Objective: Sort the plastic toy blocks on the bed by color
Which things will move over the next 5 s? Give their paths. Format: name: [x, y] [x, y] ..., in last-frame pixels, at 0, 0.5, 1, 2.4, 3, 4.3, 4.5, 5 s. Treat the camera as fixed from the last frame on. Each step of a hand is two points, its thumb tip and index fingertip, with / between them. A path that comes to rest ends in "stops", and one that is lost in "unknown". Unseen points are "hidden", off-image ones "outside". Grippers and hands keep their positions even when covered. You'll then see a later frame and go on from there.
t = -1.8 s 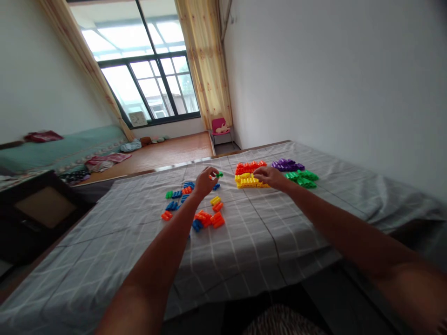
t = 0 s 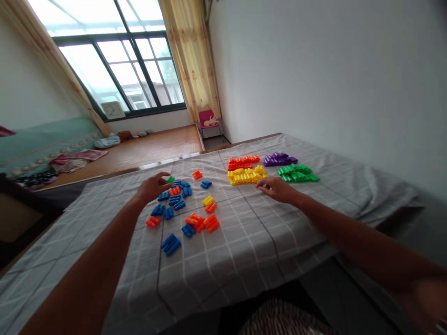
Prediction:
green toy block: [170, 180] [284, 176] [289, 176] hidden hidden hidden hidden hidden
orange toy block: [211, 207] [211, 207] [211, 207] [212, 205] [222, 203] [246, 163] [246, 163] hidden
orange toy block: [197, 221] [197, 221] [197, 221] [185, 214] [183, 211] [240, 164] [240, 164] hidden
left hand: [173, 185]/[170, 179] [286, 181]/[279, 174] [283, 181]/[280, 177] [183, 214]/[185, 209] [180, 217]/[184, 210] [237, 165]/[240, 161] [238, 166]/[240, 162] [200, 198]/[204, 196]
right hand: [259, 189]/[257, 190] [307, 174]/[303, 174] [318, 175]/[313, 172] [214, 209]/[213, 207] [221, 208]/[219, 204] [248, 165]/[245, 163] [247, 166]/[246, 163] [223, 201]/[220, 199]

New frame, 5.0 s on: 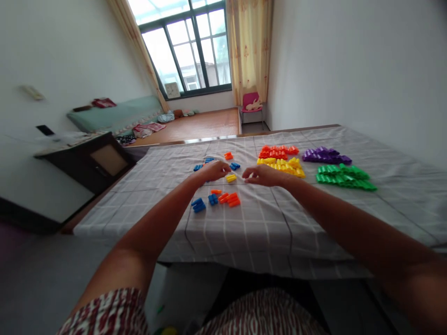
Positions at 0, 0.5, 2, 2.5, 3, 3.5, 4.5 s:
orange toy block: [233, 200] [250, 182] [290, 150] [290, 149] hidden hidden hidden
orange toy block: [224, 198] [226, 196] [254, 151] [271, 147] hidden hidden hidden
left hand: [227, 174]/[231, 173] [224, 200]/[229, 194] [254, 155]/[256, 150] [275, 148]/[274, 143] [198, 165]/[201, 164] unknown
right hand: [247, 182]/[245, 179] [251, 185]/[247, 182] [292, 155]/[292, 152] [295, 155]/[291, 153] [243, 163]/[240, 162] [229, 158]/[227, 153] [231, 163]/[227, 157]

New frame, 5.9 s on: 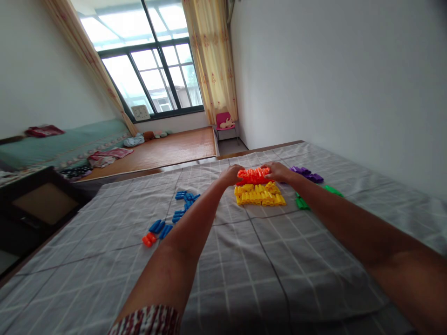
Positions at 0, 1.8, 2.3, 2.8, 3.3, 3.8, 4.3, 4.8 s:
orange toy block: [149, 239] [158, 249] [182, 205] [244, 171] hidden hidden hidden hidden
orange toy block: hidden [202, 232] [258, 172] [266, 171] hidden hidden hidden hidden
left hand: [246, 174]/[247, 169] [152, 263]/[163, 248] [183, 214]/[185, 203] [244, 173]/[245, 168] [194, 200]/[198, 196] [163, 225]/[173, 218] [176, 210]/[186, 201] [180, 215]/[188, 207]
right hand: [267, 176]/[261, 169] [204, 237]/[199, 241] [259, 179]/[251, 172] [272, 175]/[262, 171] [232, 196]/[227, 195] [192, 216]/[185, 215] [193, 210]/[185, 207] [217, 197]/[215, 194]

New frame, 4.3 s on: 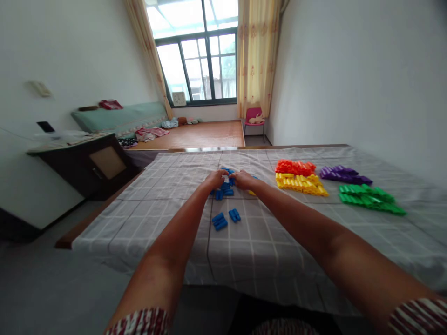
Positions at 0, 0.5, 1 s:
left hand: [222, 179]/[228, 174] [227, 182]/[232, 178] [212, 183]/[214, 179]
right hand: [236, 182]/[228, 179] [262, 173]/[258, 172] [251, 185]/[247, 181]

